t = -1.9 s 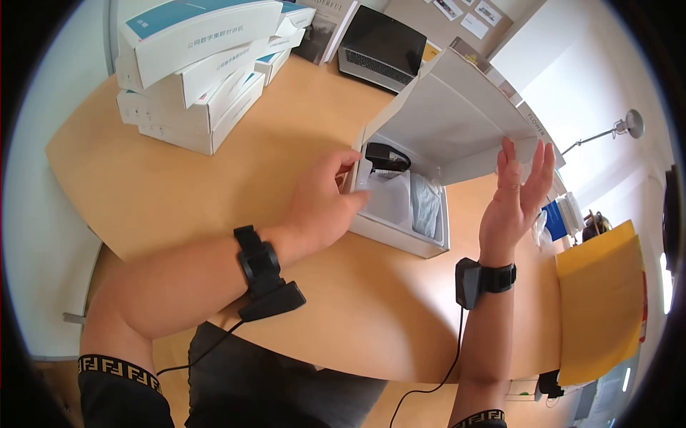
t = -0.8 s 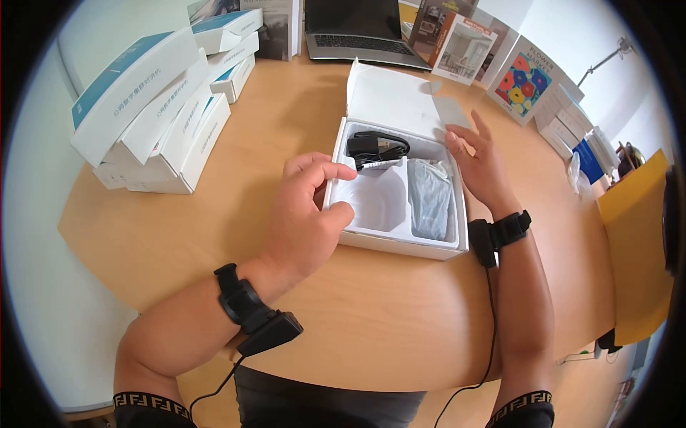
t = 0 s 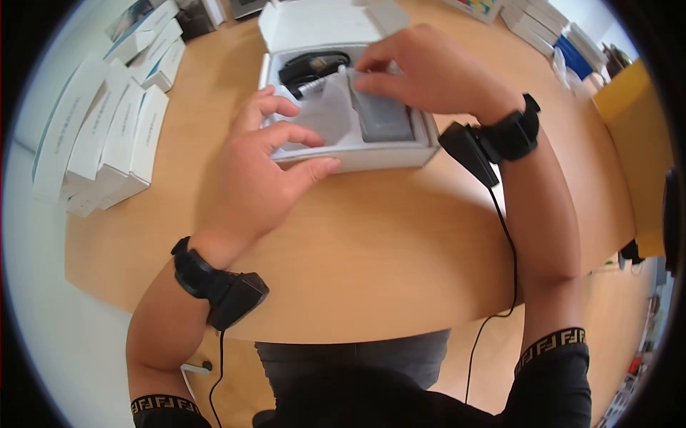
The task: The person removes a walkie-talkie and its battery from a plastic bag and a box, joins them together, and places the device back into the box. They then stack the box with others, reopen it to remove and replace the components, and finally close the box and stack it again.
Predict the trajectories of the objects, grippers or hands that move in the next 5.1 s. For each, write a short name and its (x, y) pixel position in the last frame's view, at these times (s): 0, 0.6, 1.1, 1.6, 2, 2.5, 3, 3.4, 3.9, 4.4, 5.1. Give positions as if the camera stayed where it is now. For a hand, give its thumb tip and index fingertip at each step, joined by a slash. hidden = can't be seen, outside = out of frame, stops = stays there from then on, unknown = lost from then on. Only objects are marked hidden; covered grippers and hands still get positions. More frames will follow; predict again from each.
white cardboard box with hinged lid and tray: (345, 107) (348, 99) (348, 95) (349, 94) (347, 93) (341, 91) (340, 89) (337, 91) (338, 86) (324, 76) (324, 76)
black walkie-talkie: (383, 113) (383, 113) (383, 113) (383, 113) (383, 113) (352, 97) (370, 92) (371, 83) (374, 16) (353, 114) (349, 126)
translucent white plastic bag: (383, 111) (386, 102) (375, 92) (380, 91) (381, 92) (355, 95) (372, 90) (375, 81) (383, 18) (349, 112) (347, 118)
left hand: (326, 166)/(311, 148) (337, 157)/(306, 145) (334, 158)/(307, 145) (334, 157)/(306, 151) (332, 158)/(303, 154) (330, 155)/(302, 147) (329, 156)/(304, 146) (324, 153)/(300, 144) (321, 149)/(299, 133) (330, 186)/(303, 160) (321, 186)/(325, 187)
right hand: (366, 82)/(370, 72) (365, 82)/(370, 68) (375, 53)/(379, 51) (379, 67)/(377, 54) (378, 66)/(381, 62) (399, 95)/(389, 82) (380, 118)/(355, 62) (372, 109)/(362, 46) outside (326, 148)/(375, 23) (300, 180)/(339, 54)

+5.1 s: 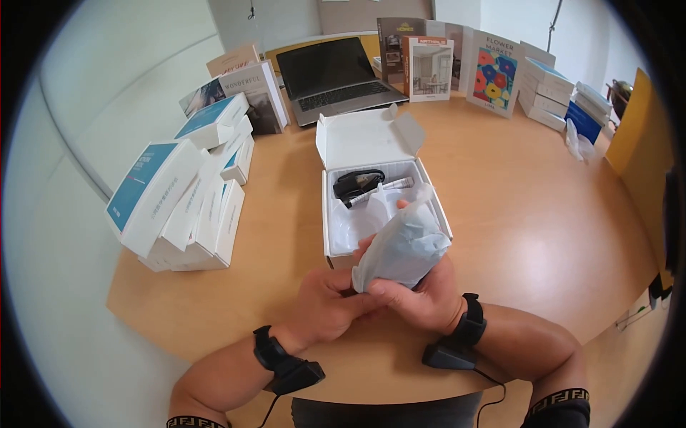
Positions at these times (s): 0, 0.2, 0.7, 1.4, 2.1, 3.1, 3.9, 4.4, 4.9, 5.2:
black walkie-talkie: (401, 250) (400, 245) (393, 251) (346, 248) (319, 245) (388, 260) (419, 233) (426, 200) (502, 150) (487, 161)
translucent white plastic bag: (401, 247) (397, 242) (391, 251) (351, 258) (340, 271) (383, 276) (361, 261) (392, 259) (477, 206) (465, 205)
left hand: (381, 292)/(383, 291) (380, 295)/(386, 293) (327, 287)/(351, 277) (373, 288)/(378, 261) (359, 272)/(348, 244) (393, 301)/(382, 264) (353, 253)/(368, 248) (377, 275)/(381, 266) (386, 287)/(386, 293) (383, 286)/(383, 291)
right hand: (372, 290)/(397, 203) (366, 295)/(370, 237) (360, 300)/(374, 234) (363, 295)/(348, 275) (369, 293)/(380, 223) (415, 247)/(379, 224) (443, 188)/(393, 183) (440, 152)/(412, 173) (501, 116)/(493, 126) (486, 135)/(482, 148)

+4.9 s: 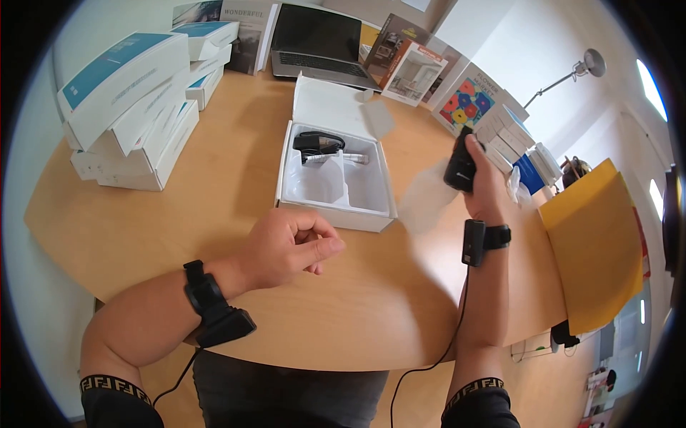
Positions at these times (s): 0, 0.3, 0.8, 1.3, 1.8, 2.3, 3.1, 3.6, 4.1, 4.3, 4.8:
black walkie-talkie: (463, 162) (442, 167) (397, 174) (291, 221) (268, 178) (269, 180) (294, 203) (286, 209) (288, 211) (285, 211) (292, 200)
translucent white plastic bag: (427, 199) (411, 197) stops
black battery pack with belt clip: hidden hidden hidden hidden (287, 180) (276, 177) (295, 203) (287, 216) (285, 220) (281, 220) (300, 233)
left hand: (336, 244)/(333, 251) (334, 243)/(329, 249) (336, 246)/(343, 223) (336, 266)/(337, 199) (250, 141)/(304, 172) (240, 139)/(290, 163) (268, 156)/(322, 196) (236, 144)/(306, 187) (262, 151)/(303, 188) (261, 152)/(297, 186) (303, 200)/(312, 191)
right hand: (474, 136)/(461, 141) (451, 146)/(440, 155) (423, 136)/(396, 138) (317, 220)/(325, 165) (340, 212)/(331, 201) (311, 236)/(303, 222) (309, 242)/(287, 242) (296, 256)/(280, 245) (296, 255)/(280, 240) (287, 257)/(276, 239) (276, 259)/(300, 199)

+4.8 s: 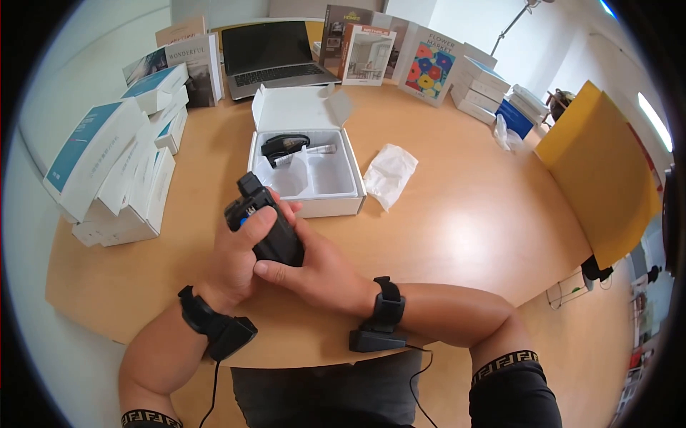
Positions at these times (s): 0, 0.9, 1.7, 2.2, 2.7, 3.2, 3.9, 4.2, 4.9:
black walkie-talkie: (255, 212) (281, 239) (298, 241) (299, 243) (293, 247) (289, 262) stops
black battery pack with belt clip: (279, 240) (343, 253) (349, 257) (332, 264) stops
black charger adapter with cord: (284, 146) (284, 146) (284, 146) (284, 146) (284, 146) (284, 146) (280, 147) (275, 148) (310, 71)
antenna in clear plastic sleeve: (309, 152) (309, 152) (309, 152) (309, 152) (309, 152) hidden hidden hidden (307, 114)
left hand: (264, 209)/(274, 199) (303, 237)/(290, 191) (320, 258)/(298, 209) (319, 260)/(299, 212) (312, 254)/(295, 222) (299, 236)/(290, 215) (306, 238)/(291, 211) (306, 238)/(290, 213) (313, 240)/(293, 214)
right hand: (260, 269)/(272, 208) (328, 272)/(343, 225) (345, 260)/(335, 238) (342, 261)/(341, 245) (366, 223)/(359, 210) (287, 151)/(281, 128) (281, 163)/(277, 140) (275, 166)/(267, 141) (294, 92)/(309, 71)

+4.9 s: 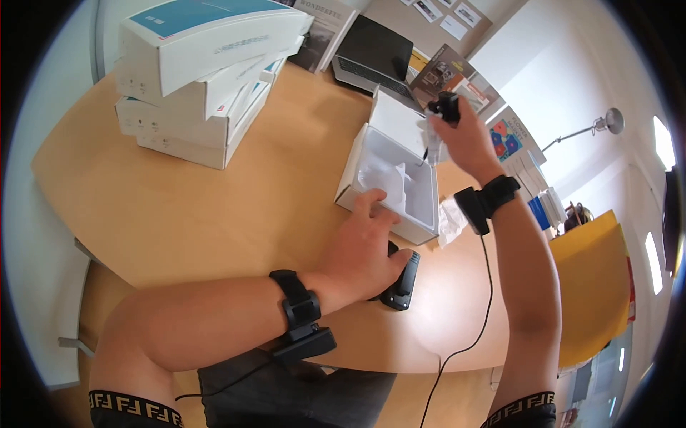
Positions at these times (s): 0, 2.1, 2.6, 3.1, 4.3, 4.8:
black charger adapter with cord: (446, 108) (473, 226) stops
antenna in clear plastic sleeve: (433, 143) (469, 247) stops

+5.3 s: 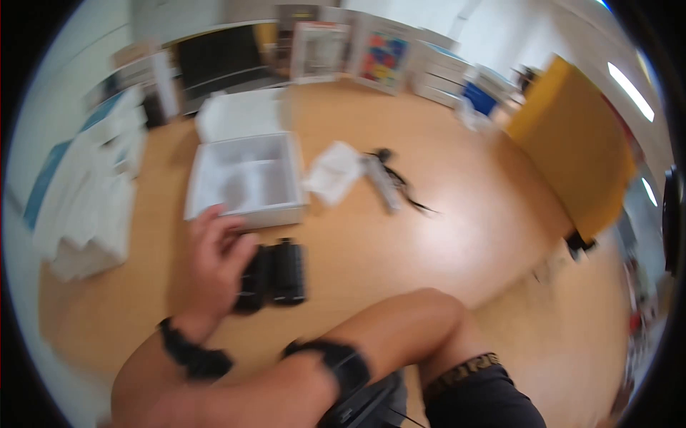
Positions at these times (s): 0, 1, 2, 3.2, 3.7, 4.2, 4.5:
antenna in clear plastic sleeve: (382, 184) hidden (380, 167) (384, 167) (392, 173) (407, 153) (404, 163)
right hand: outside (315, 88)/(310, 105) (377, 172)/(379, 150) (380, 172)/(384, 145) (385, 173)/(388, 156) (397, 141)/(412, 139) (380, 139)/(402, 140)

